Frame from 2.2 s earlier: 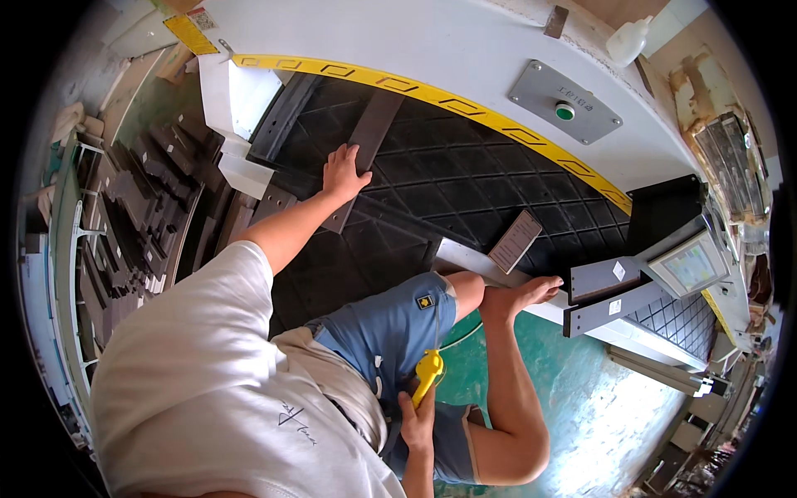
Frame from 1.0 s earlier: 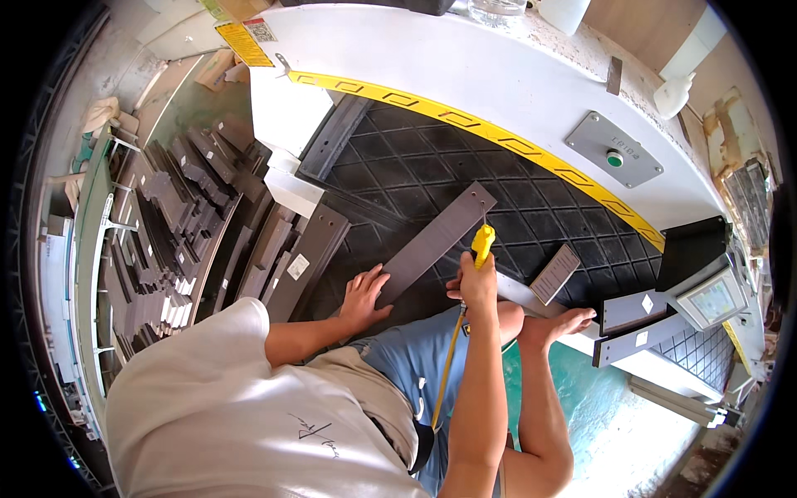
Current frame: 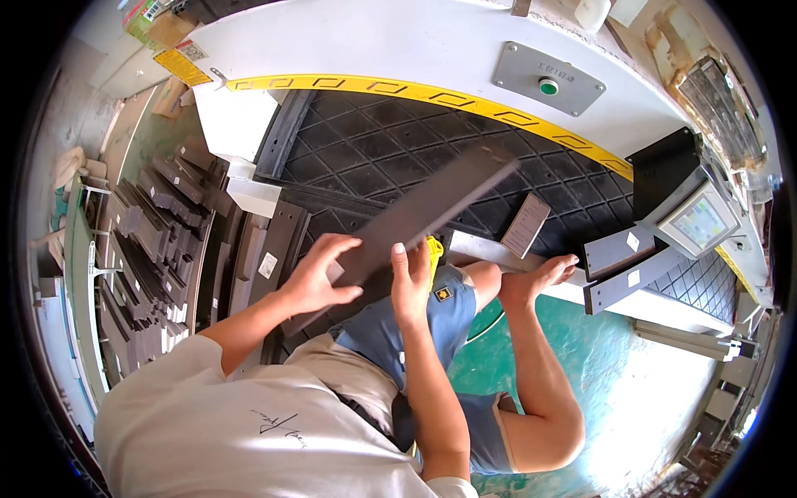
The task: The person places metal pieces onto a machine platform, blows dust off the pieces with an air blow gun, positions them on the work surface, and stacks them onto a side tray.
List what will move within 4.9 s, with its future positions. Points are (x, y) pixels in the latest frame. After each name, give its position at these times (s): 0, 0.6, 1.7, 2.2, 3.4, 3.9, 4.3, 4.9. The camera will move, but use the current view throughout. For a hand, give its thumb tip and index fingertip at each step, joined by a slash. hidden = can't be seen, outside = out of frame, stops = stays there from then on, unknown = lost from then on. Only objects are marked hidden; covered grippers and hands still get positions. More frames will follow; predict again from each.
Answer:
dark brown drilled strip with white label: (411, 224) (489, 289) (591, 315) (616, 293) (627, 272) stops
dark brown drilled strip with white label: (273, 264) (273, 264) (273, 264) (273, 264) (314, 251) (358, 194) stops
yellow air blow gun: (432, 253) (433, 255) (433, 255) (433, 255) (433, 255) (449, 248) (389, 296) (358, 330)
left hand: (354, 292)/(358, 243) (355, 318)/(368, 292) (438, 347)/(461, 321) (406, 274)/(414, 259) (330, 272)/(313, 239) (371, 217)/(352, 183) (339, 290)/(312, 262) (337, 296)/(309, 266)
right hand: (398, 248)/(417, 234) (497, 290)/(501, 275) (535, 322)/(528, 315) (580, 305)/(582, 306) (515, 246)/(533, 220) (438, 284)/(445, 262) (402, 306)/(385, 314) (362, 353)/(369, 329)

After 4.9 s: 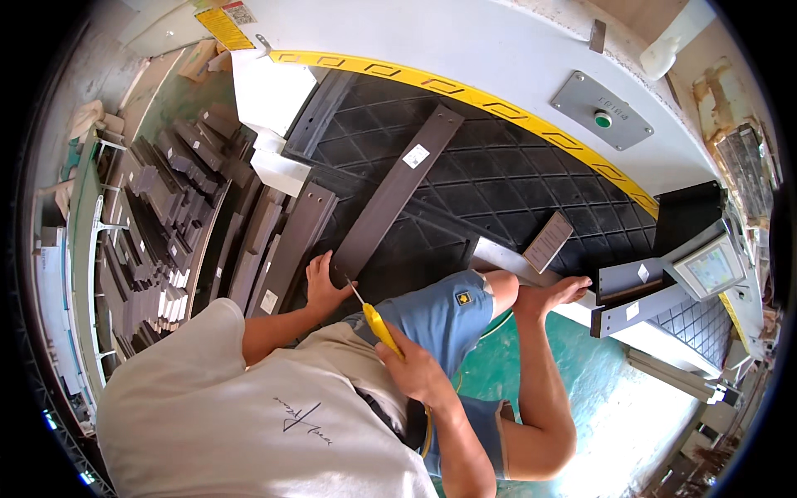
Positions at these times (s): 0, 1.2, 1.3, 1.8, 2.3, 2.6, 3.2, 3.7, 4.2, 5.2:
dark brown drilled strip with white label: (395, 190) (384, 231) (387, 229) (390, 214) (392, 208) (395, 207) (407, 188) (395, 184) (405, 157) (398, 141)
yellow air blow gun: (377, 325) (457, 217) (460, 205) (432, 260) (449, 290) (512, 275) (417, 328) (450, 235) (442, 241) (492, 263)
left hand: (353, 285)/(329, 251) (349, 305)/(332, 266) (351, 305)/(335, 265) (346, 296)/(342, 258) (345, 278)/(339, 257) (353, 275)/(350, 248) (356, 273)/(371, 250) (357, 295)/(375, 277) (385, 262)/(396, 249) (372, 232)/(381, 210)
right hand: (379, 348)/(387, 324) (454, 232)/(467, 222) (451, 218)/(462, 212) (435, 277)/(444, 264) (459, 306)/(458, 312) (500, 296)/(489, 301) (422, 348)/(428, 330) (442, 260)/(451, 257) (422, 257)/(428, 246) (469, 285)/(476, 272)

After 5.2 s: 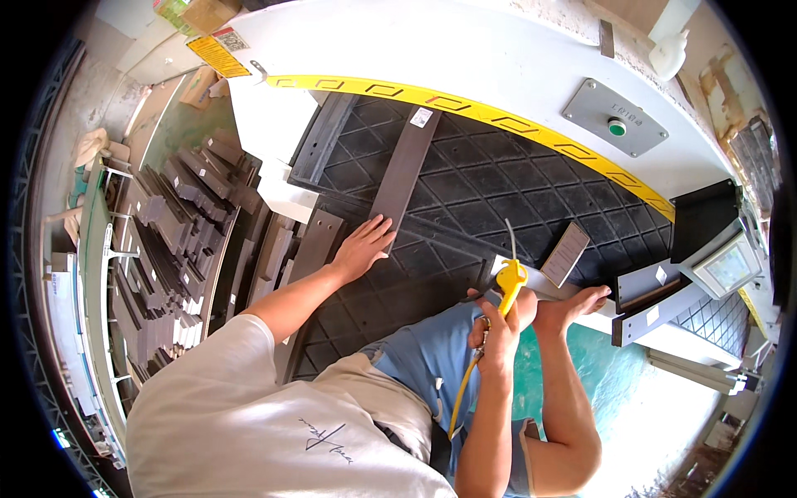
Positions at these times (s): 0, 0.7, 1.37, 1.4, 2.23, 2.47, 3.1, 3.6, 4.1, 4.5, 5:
dark brown drilled strip with white label: (406, 164) (408, 160) (420, 177) stops
yellow air blow gun: (511, 283) (614, 230) (604, 426) (617, 441) (562, 326) (534, 328) (515, 339) (511, 343) stops
left hand: (385, 255)/(393, 233) (385, 256)/(393, 233) (440, 239)/(440, 225) (456, 238)/(457, 225) (556, 249)/(545, 247) (552, 262)/(544, 251) (550, 267)/(542, 250) (553, 260)/(542, 249) (551, 264)/(543, 248) (550, 272)/(543, 249) (547, 272)/(543, 249)
right hand: (488, 306)/(495, 292) (575, 271)/(600, 232) (585, 301)/(610, 303) (588, 298)/(611, 301) (565, 354)/(577, 320) (538, 358)/(553, 315) (521, 365)/(542, 319) (518, 372)/(535, 332) (517, 373)/(534, 331) (517, 371)/(539, 329) (517, 374)/(535, 334)

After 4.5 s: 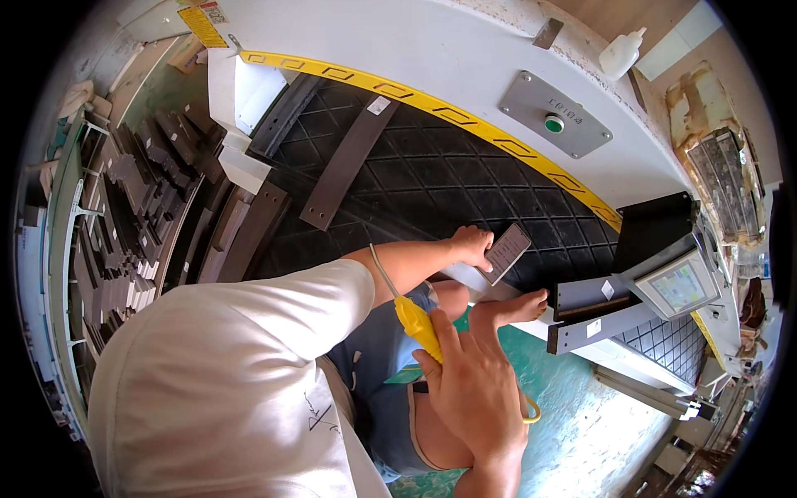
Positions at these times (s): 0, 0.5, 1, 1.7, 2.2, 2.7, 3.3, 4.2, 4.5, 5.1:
dark brown drilled strip with white label: (349, 154) (349, 154) (349, 154) (349, 154) (349, 154) (349, 154) (349, 154) (338, 166) (344, 209) (341, 220)
yellow air blow gun: (417, 324) (418, 325) (419, 326) (419, 326) (470, 342) (464, 343) (458, 341) (416, 377) (386, 282) (426, 222)
left hand: (489, 270)/(485, 247) (486, 271)/(485, 247) (491, 262)/(485, 247) (492, 258)/(485, 249) (491, 263)/(485, 248) (490, 265)/(486, 249) (497, 252)/(487, 247) (365, 193)/(358, 162) (343, 254)/(337, 220) (339, 269)/(334, 238)
right hand: (419, 352)/(447, 314) (420, 355)/(443, 319) (422, 356)/(444, 320) (423, 357)/(445, 321) (481, 363)/(501, 338) (466, 365)/(489, 334) (454, 367)/(476, 338) (408, 395)/(398, 394) (379, 289)/(387, 297) (414, 224)/(420, 236)

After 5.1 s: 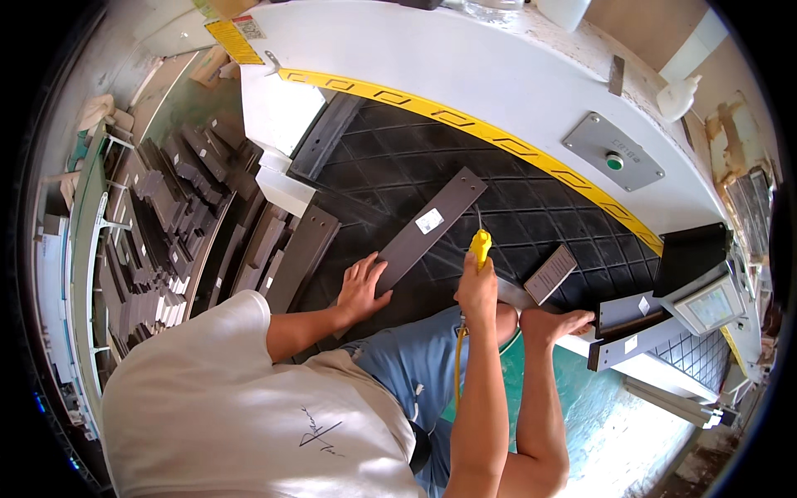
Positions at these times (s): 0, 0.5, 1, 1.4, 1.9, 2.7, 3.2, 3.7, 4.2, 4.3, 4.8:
dark brown drilled strip with white label: (402, 251) (412, 253) (450, 222) (428, 207) (427, 204) (408, 184) (421, 166) (411, 162) stops
yellow air blow gun: (479, 248) (478, 305) (491, 363) (466, 365) (431, 365) (439, 356) (439, 357) (438, 355) (439, 353) (439, 351) (476, 317)
left hand: (388, 293)/(383, 262) (408, 267)/(404, 231) (405, 205)/(447, 194) (399, 243)/(431, 223) (408, 305)/(435, 272) (374, 291)/(387, 284) (383, 263)/(394, 257) (364, 252)/(379, 237) stops
right hand: (469, 250)/(472, 260) (459, 317)/(456, 307) (472, 373)/(476, 357) (459, 382)/(445, 377) (422, 381)/(414, 393) (425, 379)/(420, 363) (426, 379)/(420, 364) (425, 377)/(420, 361) (425, 376)/(420, 361) (425, 374)/(421, 359) (451, 352)/(454, 321)

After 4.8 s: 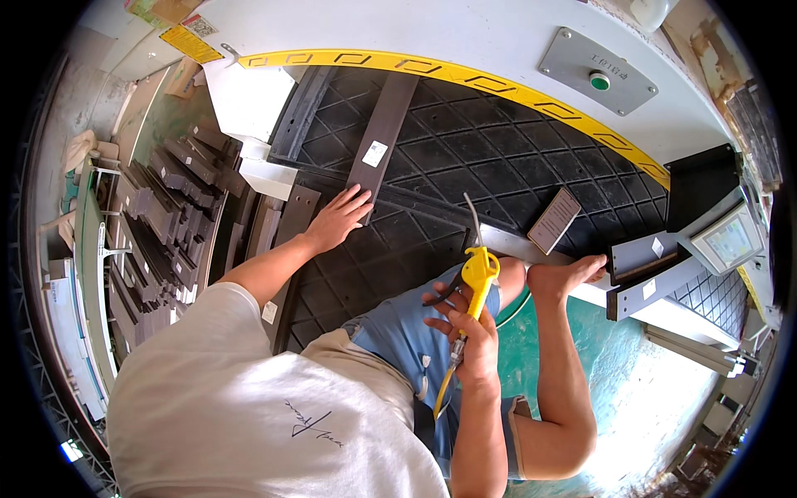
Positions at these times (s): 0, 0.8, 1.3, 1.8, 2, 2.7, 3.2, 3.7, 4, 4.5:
yellow air blow gun: (479, 275) (525, 216) (582, 213) (512, 223) (447, 248) (455, 255) (455, 255) (459, 251) (428, 284) (378, 299)
left hand: (360, 226)/(369, 204) (360, 225)/(370, 205) (359, 227)/(369, 206) (358, 226)/(369, 206) (355, 227)/(366, 206) (357, 230)/(367, 208) (358, 229)/(369, 207) (358, 226)/(362, 198) (365, 227)/(345, 191) (367, 227)/(341, 192)
right hand: (455, 315)/(456, 281) (491, 257)/(494, 215) (537, 245)/(550, 201) (480, 254)/(482, 228) (459, 260)/(470, 243) (552, 247)/(571, 217) (551, 253)/(556, 234) (446, 279)/(459, 270) (428, 311)/(416, 300) (379, 317)/(390, 300)

